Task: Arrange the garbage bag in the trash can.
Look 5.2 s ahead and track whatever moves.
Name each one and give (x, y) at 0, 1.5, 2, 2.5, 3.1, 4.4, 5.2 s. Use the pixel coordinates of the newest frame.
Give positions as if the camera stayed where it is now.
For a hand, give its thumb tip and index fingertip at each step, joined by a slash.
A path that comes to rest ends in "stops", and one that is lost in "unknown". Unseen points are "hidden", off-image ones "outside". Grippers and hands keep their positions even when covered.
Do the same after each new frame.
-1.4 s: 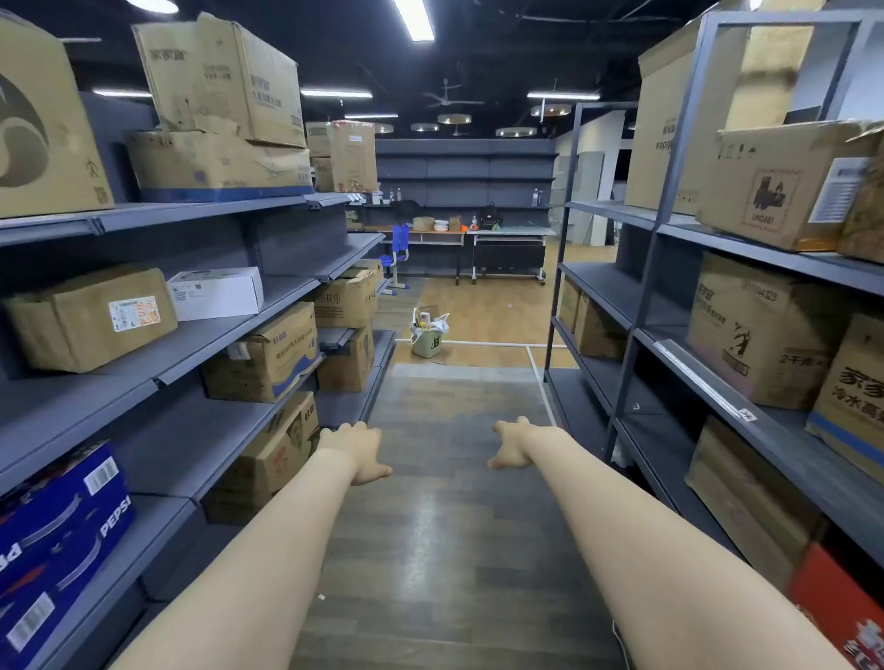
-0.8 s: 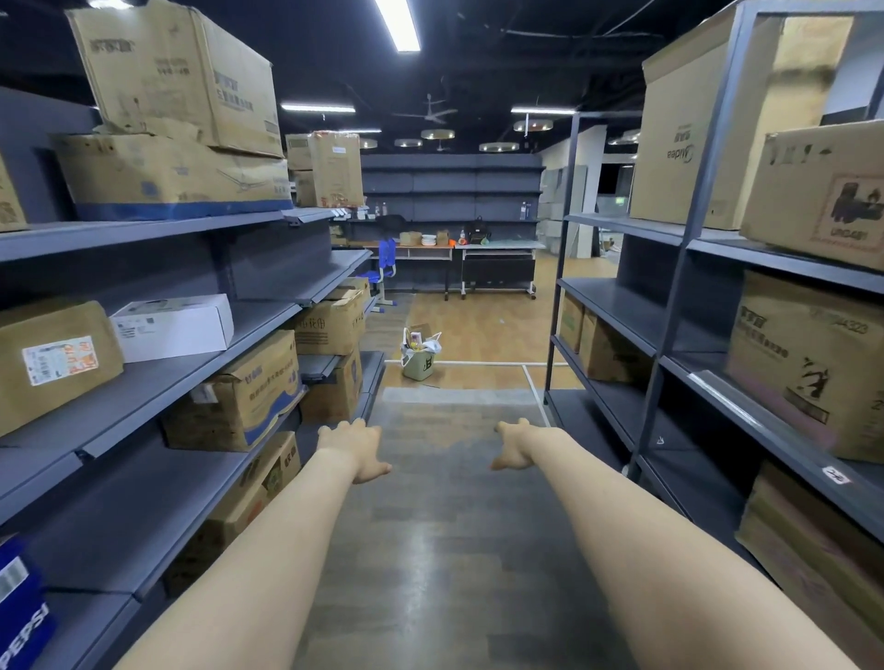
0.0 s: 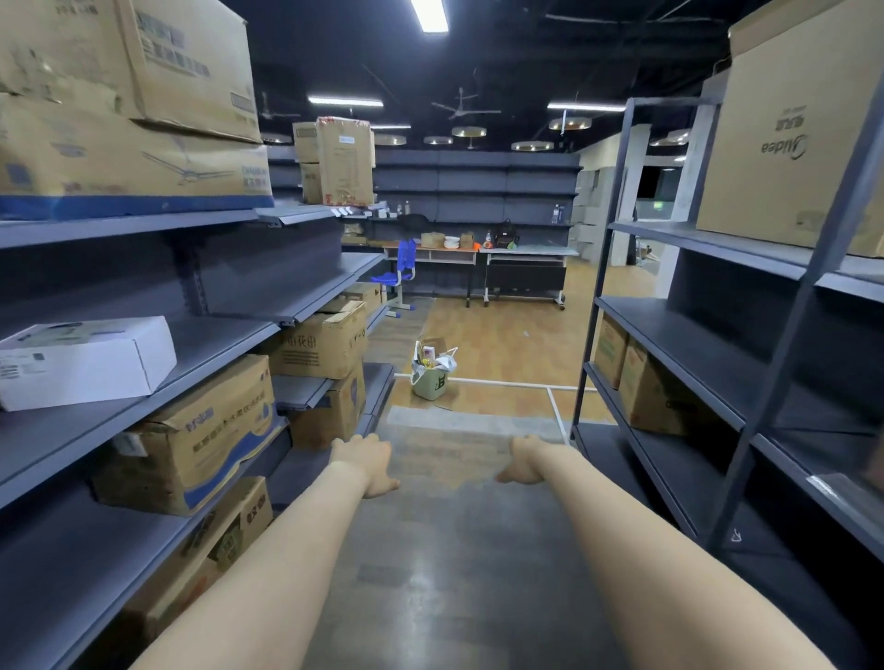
left hand: (401, 479)/(383, 452) (453, 321)/(443, 315) (454, 314)/(447, 312) (444, 289)/(438, 288) (448, 269)/(441, 269) (435, 275)/(427, 276) (440, 316)/(432, 317)
right hand: (496, 471)/(513, 445) (496, 316)/(494, 310) (493, 312)/(492, 309) (469, 290)/(469, 288) (470, 272)/(470, 270) (443, 269)/(435, 268) (445, 311)/(439, 312)

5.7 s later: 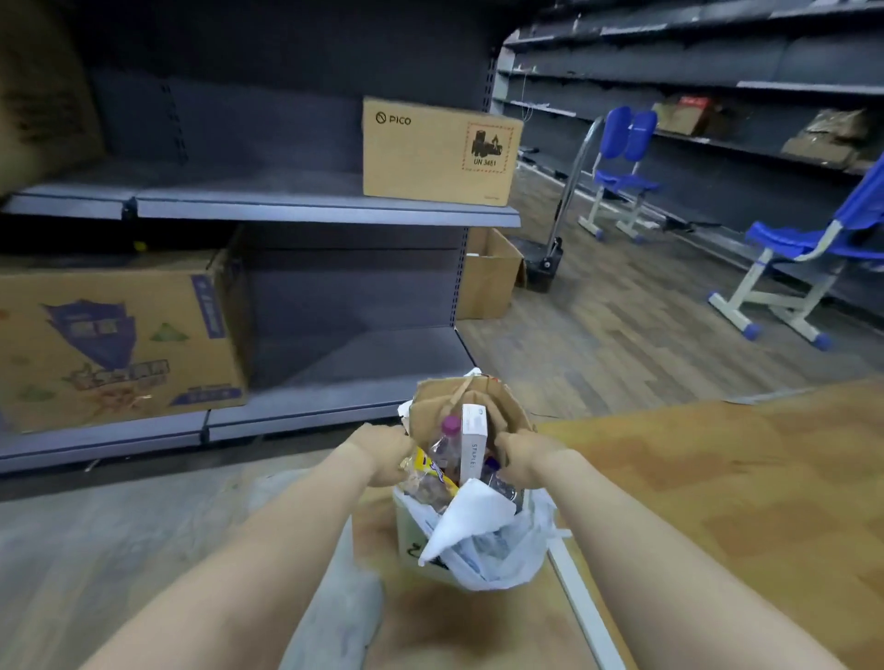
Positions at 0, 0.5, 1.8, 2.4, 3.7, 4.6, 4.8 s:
white foam piece: (470, 514) (470, 514) (482, 476) (482, 499) (478, 518) stops
folded brown cardboard: (467, 401) (467, 401) (467, 401) (467, 401) (475, 421) (478, 426) (480, 429)
left hand: (408, 467)/(407, 453) (412, 536)/(420, 503) (431, 457)/(452, 449) (442, 520)/(434, 517) (450, 482)/(448, 484) (427, 425)/(433, 419) (433, 428)/(438, 420)
right hand: (498, 470)/(501, 451) (516, 524)/(516, 505) (558, 525)/(550, 500) (538, 526)/(529, 503) (522, 447)/(514, 408) (523, 442)/(510, 429) (524, 449)/(507, 419)

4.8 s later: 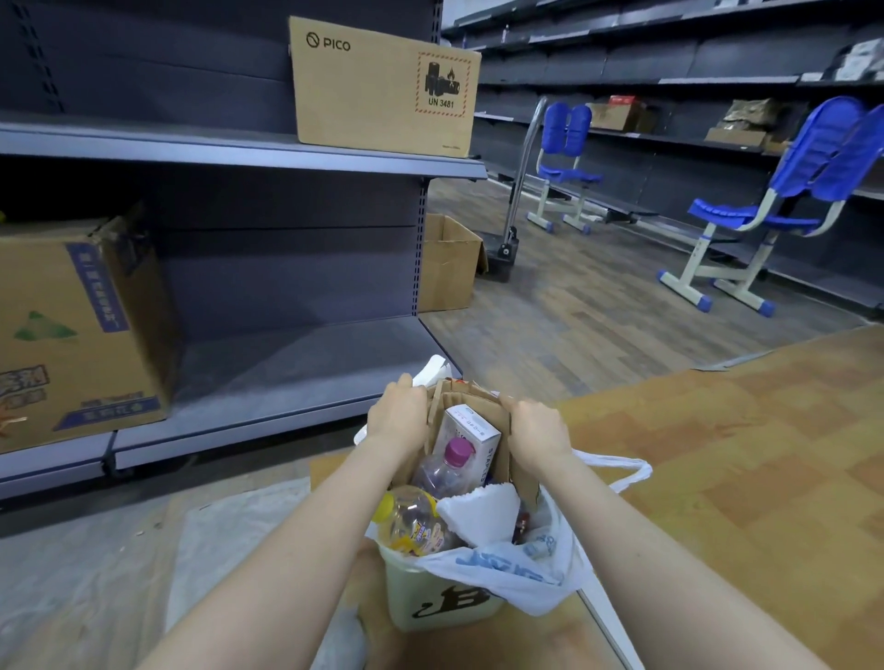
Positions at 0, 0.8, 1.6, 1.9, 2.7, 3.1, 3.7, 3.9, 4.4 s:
pale green trash can: (439, 594) (439, 594) (439, 594) (439, 594) (439, 594) (439, 594) (439, 594) (399, 626) (410, 616)
white plastic garbage bag: (518, 569) (518, 569) (518, 569) (497, 562) (471, 540) (460, 556) (427, 575) (444, 515) (433, 517)
folded brown cardboard: (470, 402) (460, 414) (476, 426) (445, 431) (429, 459) stops
left hand: (410, 408)/(415, 400) (379, 438)/(385, 435) (426, 455)/(430, 452) (348, 489)/(345, 501) (284, 552)/(335, 536) (257, 527)/(320, 503) (307, 586)/(328, 547) (340, 584)/(345, 576) (353, 548)/(360, 562)
right hand: (525, 422)/(499, 389) (517, 445)/(500, 407) (523, 455)/(501, 405) (517, 460)/(505, 408) (515, 587)/(476, 542) (459, 546)/(458, 541) (340, 472)/(325, 438) (250, 506)/(248, 454) (315, 489)/(314, 477)

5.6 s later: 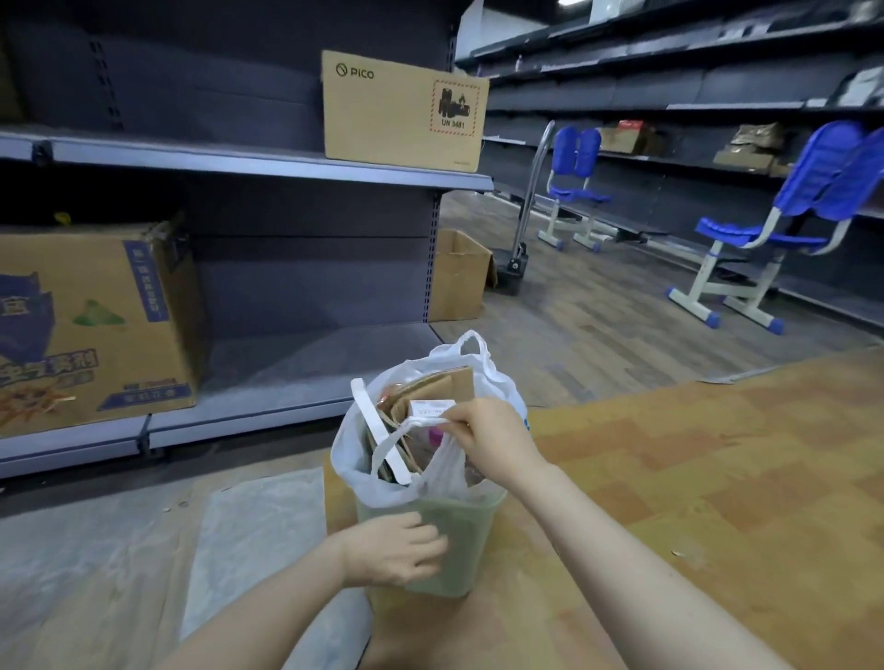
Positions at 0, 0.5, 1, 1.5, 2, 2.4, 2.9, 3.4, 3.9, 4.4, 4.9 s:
pale green trash can: (442, 541) (437, 542) (470, 541) (479, 545) (476, 550) (478, 555) (461, 548) stops
white plastic garbage bag: (431, 449) (430, 450) (464, 445) (469, 449) (470, 446) (483, 450) (469, 442) (469, 443) (472, 433) (476, 427) (478, 418)
left hand: (418, 550)/(417, 558) (387, 509)/(406, 503) (413, 550)/(440, 528) (435, 502)/(452, 501) (464, 532)/(471, 528) (428, 561)/(458, 531) (453, 536)/(471, 518) (452, 456)/(441, 432) (384, 409)/(363, 410) (373, 346)/(365, 352) (412, 328)/(387, 332)
right hand: (442, 417)/(452, 441) (465, 418)/(500, 430) (520, 355)/(511, 367) (552, 337)/(546, 352) (536, 325)/(530, 338) (559, 338)/(553, 345) (583, 342)/(572, 353) (537, 363)/(547, 356) (587, 379)/(619, 369) (609, 345)/(613, 360) (574, 329)/(587, 344)

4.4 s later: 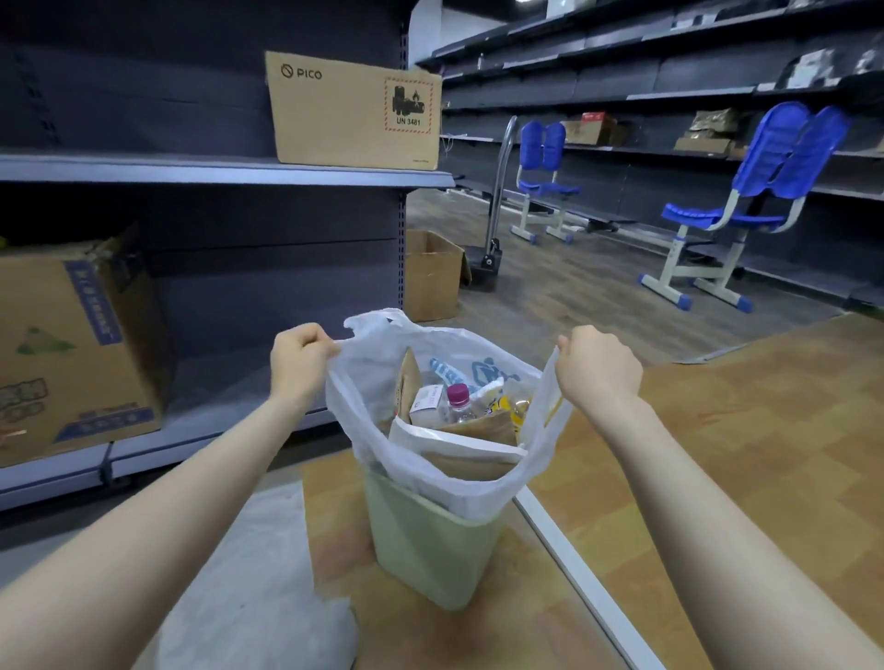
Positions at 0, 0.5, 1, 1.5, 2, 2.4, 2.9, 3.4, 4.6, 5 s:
white plastic garbage bag: (442, 428) (444, 420) (445, 408) (445, 416) (443, 419) (468, 443) (436, 405) (394, 415) (362, 507) (345, 506)
left hand: (333, 353)/(324, 360) (376, 332)/(351, 337) (385, 309)/(376, 305) (452, 264)/(445, 253) (442, 219)/(443, 215) (542, 259)/(527, 263) (490, 411)/(507, 439) (379, 413)/(364, 463) (226, 423)/(248, 474) (255, 434)/(248, 460)
right hand: (571, 334)/(576, 349) (535, 321)/(549, 334) (528, 329)/(532, 337) (520, 324)/(526, 335) (508, 263)/(511, 278) (510, 328)/(527, 349) (470, 294)/(498, 286) (345, 210)/(366, 239) (185, 398)/(197, 420) (174, 411)/(221, 434)

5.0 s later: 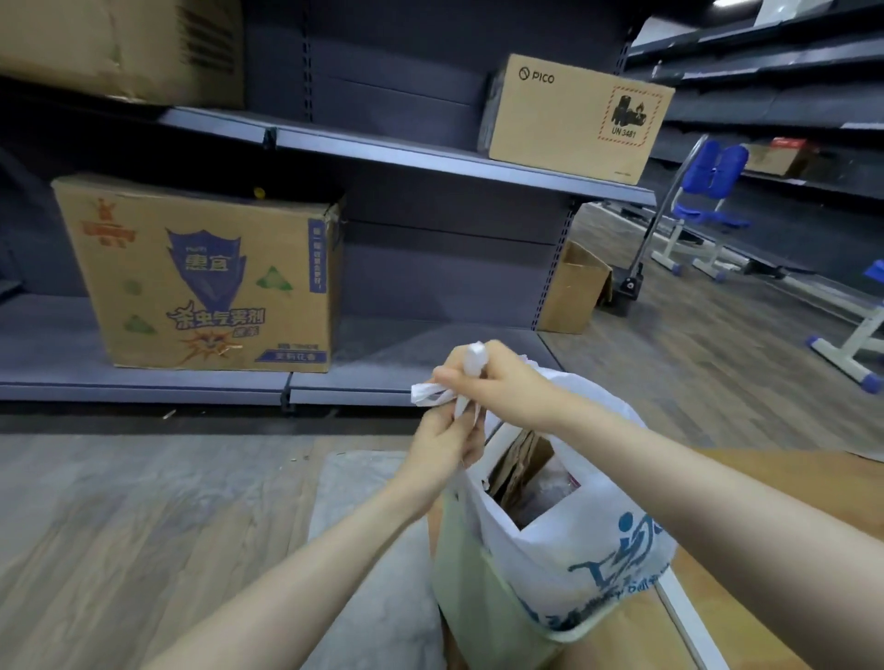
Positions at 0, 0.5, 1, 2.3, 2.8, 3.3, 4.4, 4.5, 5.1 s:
pale green trash can: (495, 619) (495, 619) (495, 619) (495, 619) (495, 619) (506, 632) (551, 560) (550, 562) (552, 552)
white plastic garbage bag: (559, 504) (573, 512) (575, 515) (552, 503) (556, 500) (558, 504) (579, 443) (580, 443) (576, 451)
left hand: (471, 409)/(474, 432) (498, 418)/(516, 429) (505, 435)/(523, 436) (390, 386)/(403, 396) (357, 421)/(379, 422) (493, 592)/(506, 568) (573, 528)/(579, 529) (575, 528)/(579, 531) (508, 431)/(511, 432)
right hand: (429, 373)/(453, 402) (519, 425)/(512, 429) (541, 422)/(532, 431) (633, 452)/(626, 480) (677, 514)/(660, 540) (669, 508)/(659, 527) (704, 486)/(692, 480) (695, 486)/(694, 483) (593, 449)/(599, 442)

